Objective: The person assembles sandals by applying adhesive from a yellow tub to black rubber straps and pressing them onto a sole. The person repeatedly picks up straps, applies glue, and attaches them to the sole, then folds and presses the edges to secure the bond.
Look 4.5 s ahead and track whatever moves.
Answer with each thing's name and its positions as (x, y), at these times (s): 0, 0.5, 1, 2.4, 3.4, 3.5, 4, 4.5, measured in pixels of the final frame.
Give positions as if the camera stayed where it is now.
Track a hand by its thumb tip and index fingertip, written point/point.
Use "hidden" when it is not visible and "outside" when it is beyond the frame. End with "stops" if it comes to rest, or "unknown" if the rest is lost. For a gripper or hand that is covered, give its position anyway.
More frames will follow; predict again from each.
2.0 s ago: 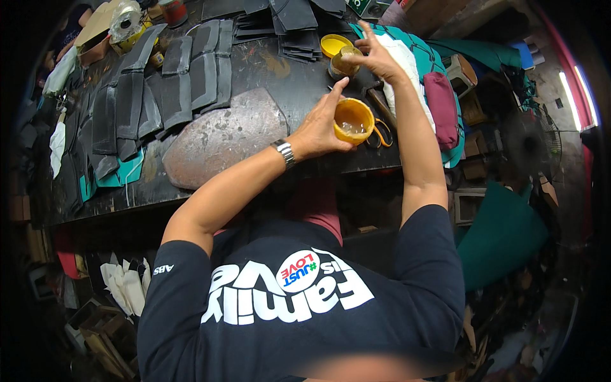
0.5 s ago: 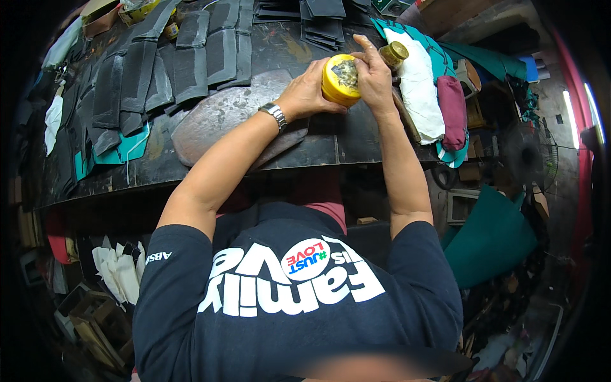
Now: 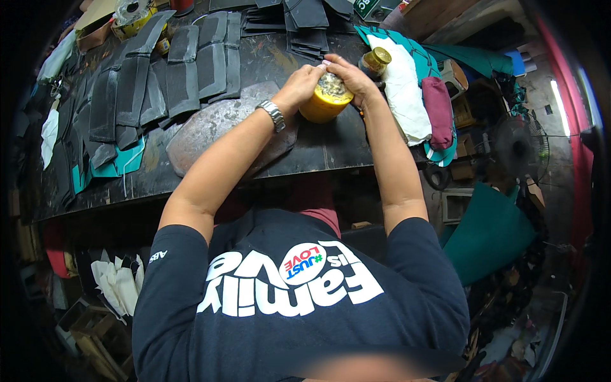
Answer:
yellow plastic tub: (323, 103) (323, 107) (328, 102) (333, 110) (332, 104) (335, 106) (340, 79) (340, 79)
yellow tub lid: (333, 87) (330, 91) (332, 88) (339, 93) (336, 92) (342, 92) (350, 68) (350, 68)
flat stone slab: (227, 129) (227, 129) (227, 129) (227, 129) (227, 129) (227, 129) (244, 131) (242, 129)
left hand: (321, 65)/(320, 73) (317, 71)/(321, 70) (333, 123)/(318, 69) (342, 119)/(333, 75) (343, 118)/(335, 76) (344, 120)/(336, 75) (216, 152)/(208, 121) (213, 155)/(192, 125)
right hand: (324, 62)/(322, 57) (328, 63)/(320, 61) (349, 61)/(348, 49) (344, 128)/(351, 82) (348, 120)/(342, 95) (343, 115)/(348, 82) (282, 103)/(301, 62) (252, 178)/(251, 134)

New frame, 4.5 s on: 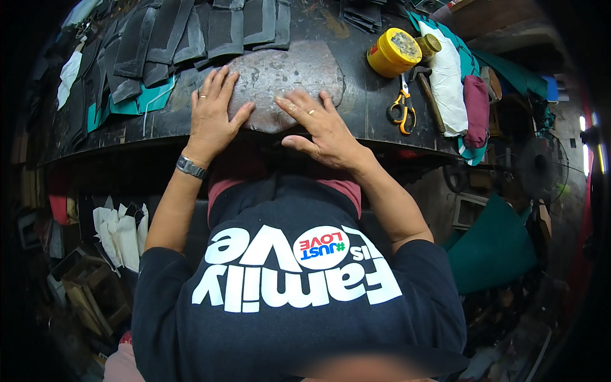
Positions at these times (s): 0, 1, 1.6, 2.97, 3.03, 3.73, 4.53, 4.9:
yellow plastic tub: (390, 55) (390, 55) (390, 55) (390, 55) (390, 55) (390, 55) (389, 38) (396, 31)
yellow tub lid: (403, 46) (403, 46) (403, 46) (403, 46) (403, 46) (403, 46) (398, 26) (406, 21)
left hand: (247, 104)/(231, 70) (226, 122)/(218, 77) (239, 100)/(226, 69) (294, 124)/(303, 93) (294, 124)/(305, 97) (278, 99)/(269, 109) (291, 124)/(283, 120) (290, 124)/(283, 121)
right hand: (287, 134)/(293, 89) (244, 124)/(244, 82) (309, 76)/(322, 51) (371, 88)/(398, 61) (372, 76)/(399, 47) (314, 99)/(333, 59) (381, 45)/(399, 21) (393, 39)/(404, 18)

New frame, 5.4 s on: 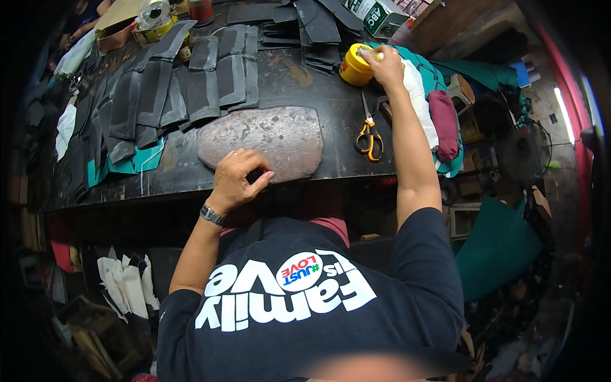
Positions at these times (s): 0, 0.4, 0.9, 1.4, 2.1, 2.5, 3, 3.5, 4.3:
black leather piece with green lining: hidden hidden hidden hidden (348, 10) (292, 167) (286, 154) (274, 161) (375, 132)
left hand: (269, 174)/(263, 171) (271, 174)/(264, 171) (270, 173)/(265, 170) (269, 173)/(267, 167) (238, 141)/(238, 121) (264, 146)/(258, 113) (267, 155)/(274, 142) (275, 137)/(277, 130) (252, 102)/(256, 95)
right hand: (357, 53)/(377, 46) (352, 63)/(367, 54) (357, 67)/(369, 58) (348, 38)/(362, 8) (370, 19)/outside (325, 112)/(308, 59) (341, 90)/(338, 67) (334, 159)/(316, 129) (394, 150)/(427, 130)

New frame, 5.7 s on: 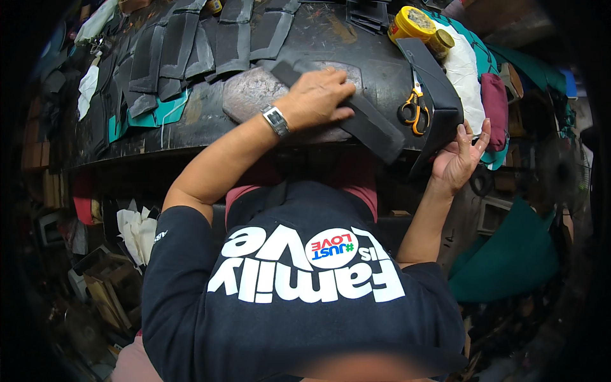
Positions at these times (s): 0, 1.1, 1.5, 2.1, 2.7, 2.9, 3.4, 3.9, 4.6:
black leather piece with green lining: (443, 107) (314, 144) (315, 136) (315, 135) (315, 128) (314, 124) (311, 128) (314, 122) (315, 119)
dark strip with grey glued edges: (342, 110) (302, 105) (301, 100) (299, 97) (297, 89) (297, 86) stops
left hand: (348, 109)/(347, 90) (293, 130)/(288, 124) (295, 126)/(289, 120) (295, 123)/(288, 119) (294, 118)/(290, 110) (293, 110)/(287, 106) (293, 110)/(285, 110) (295, 105)/(287, 106) (297, 107)/(288, 106)
right hand: (459, 128)/(485, 121) (333, 130)/(328, 72) (332, 120)/(318, 78) (339, 120)/(325, 79) (338, 119)/(322, 80) (337, 117)/(322, 78) (342, 123)/(327, 82) (346, 114)/(327, 74) (340, 114)/(326, 74)

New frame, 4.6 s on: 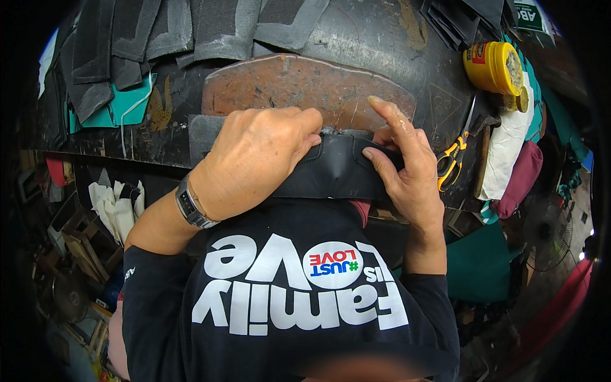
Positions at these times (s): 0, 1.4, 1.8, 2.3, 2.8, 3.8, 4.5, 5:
black leather piece with green lining: (336, 166) (322, 182) (309, 191) (304, 194) (303, 185) (303, 181) (314, 174) (319, 175)
dark strip with grey glued edges: (330, 132) (348, 148) (349, 159) (358, 147) (353, 139) hidden (368, 126) (370, 131)
left hand: (316, 140)/(303, 134) (327, 162)/(348, 129) (300, 167)/(316, 145) (289, 187)/(337, 153) (284, 183)/(334, 146) (293, 174)/(313, 153) (293, 173)/(310, 149) (291, 179)/(312, 157)
right hand: (368, 155)/(374, 102) (360, 174)/(377, 115) (375, 208)/(414, 127) (376, 190)/(423, 128) (369, 175)/(415, 108) (353, 145)/(374, 78) (378, 144)/(430, 100) (379, 151)/(417, 110)

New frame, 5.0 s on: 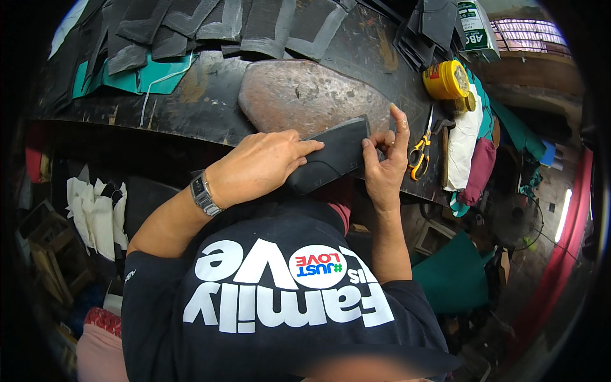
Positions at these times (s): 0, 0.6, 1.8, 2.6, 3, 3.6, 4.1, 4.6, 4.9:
black leather piece with green lining: (322, 160) (321, 162) (309, 146) (329, 191) (316, 131) (303, 116) (301, 119) (299, 129) (298, 130)
dark strip with grey glued edges: (363, 122) (362, 123) (280, 69) (319, 114) (326, 69) (248, 56) (258, 60) (314, 59) (311, 57)
left hand: (300, 161)/(317, 144) (300, 161)/(315, 144) (265, 144)/(254, 148) (299, 167)/(308, 158) (313, 158)/(317, 141) (294, 134)/(297, 119) (295, 134)/(296, 122) (292, 108)/(299, 87) (297, 107)/(299, 92)
right hand: (366, 143)/(395, 106) (359, 140)/(372, 99) (348, 174)/(398, 118) (341, 104)/(361, 74) (344, 103)/(369, 75) (330, 154)/(372, 101) (317, 154)/(364, 102) (318, 164)/(354, 101) (315, 163)/(350, 100)

